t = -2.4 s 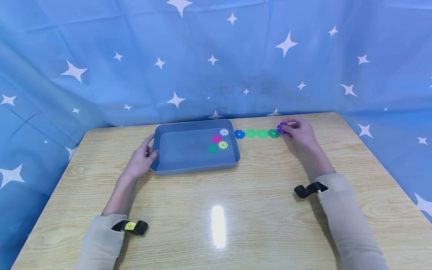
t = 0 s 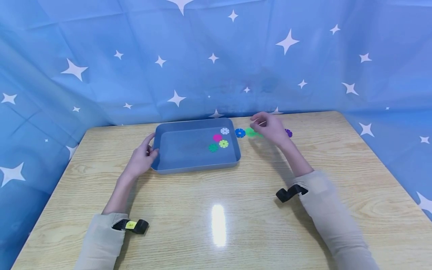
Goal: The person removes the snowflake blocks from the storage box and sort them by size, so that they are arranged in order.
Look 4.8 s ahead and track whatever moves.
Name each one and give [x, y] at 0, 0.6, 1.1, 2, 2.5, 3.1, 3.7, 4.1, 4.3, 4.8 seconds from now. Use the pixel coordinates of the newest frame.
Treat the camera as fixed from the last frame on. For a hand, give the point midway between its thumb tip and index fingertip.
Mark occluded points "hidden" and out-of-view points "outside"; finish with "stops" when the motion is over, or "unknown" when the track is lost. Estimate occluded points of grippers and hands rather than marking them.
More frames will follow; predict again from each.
small dark green snowflake block: [214, 148] [214, 148] [214, 148] [210, 150] [212, 140] [236, 131] [279, 125] [293, 128] [296, 130] [297, 132]
right hand: [257, 123] [232, 127] [218, 138] [216, 149] [218, 138] [242, 128] [284, 123] [298, 124] [302, 126] [305, 130]

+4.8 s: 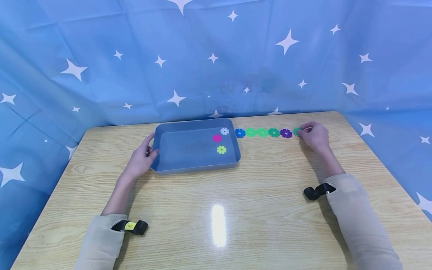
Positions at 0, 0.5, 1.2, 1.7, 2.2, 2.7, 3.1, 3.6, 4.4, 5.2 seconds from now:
yellow snowflake block: [221, 149] [221, 149] [221, 149] [221, 149] [221, 149] [221, 149] [219, 151] [215, 153] [213, 149] [243, 132]
right hand: [305, 130] [306, 130] [293, 123] [271, 122] [246, 126] [225, 139] [218, 145] [218, 152] [217, 147] [249, 129]

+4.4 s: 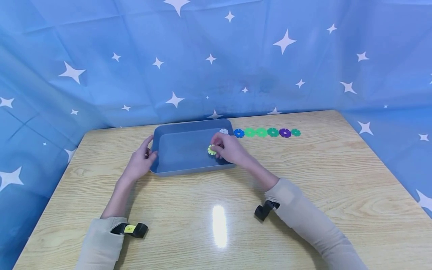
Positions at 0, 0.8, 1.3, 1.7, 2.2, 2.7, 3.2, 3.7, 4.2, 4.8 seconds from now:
yellow snowflake block: [212, 150] [242, 132] [273, 129] [296, 128] [306, 131] stops
right hand: [216, 148] [247, 129] [280, 127] [304, 125] [313, 130] [310, 127] [291, 122] [256, 125] [229, 131] [219, 136]

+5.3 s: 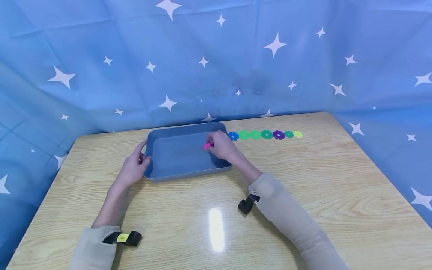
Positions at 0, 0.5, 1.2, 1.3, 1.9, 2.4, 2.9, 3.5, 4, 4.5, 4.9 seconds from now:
pink snowflake block: [208, 146] [208, 140] [245, 132] [252, 132] [296, 129] [308, 132] stops
right hand: [212, 146] [211, 141] [247, 132] [254, 132] [300, 127] [314, 129] [315, 130] [312, 128] [292, 124] [259, 123] [235, 125]

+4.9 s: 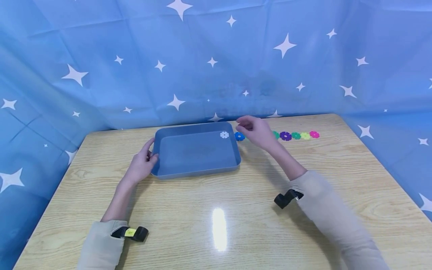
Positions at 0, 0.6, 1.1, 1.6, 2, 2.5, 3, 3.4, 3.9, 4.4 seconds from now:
white snowflake block: [224, 135] [224, 135] [217, 138] [210, 142] [211, 142] [210, 143] [226, 128] [255, 122] [288, 120] [315, 122]
right hand: [242, 125] [220, 132] [219, 134] [216, 141] [216, 143] [215, 141] [231, 127] [261, 120] [294, 118] [321, 120]

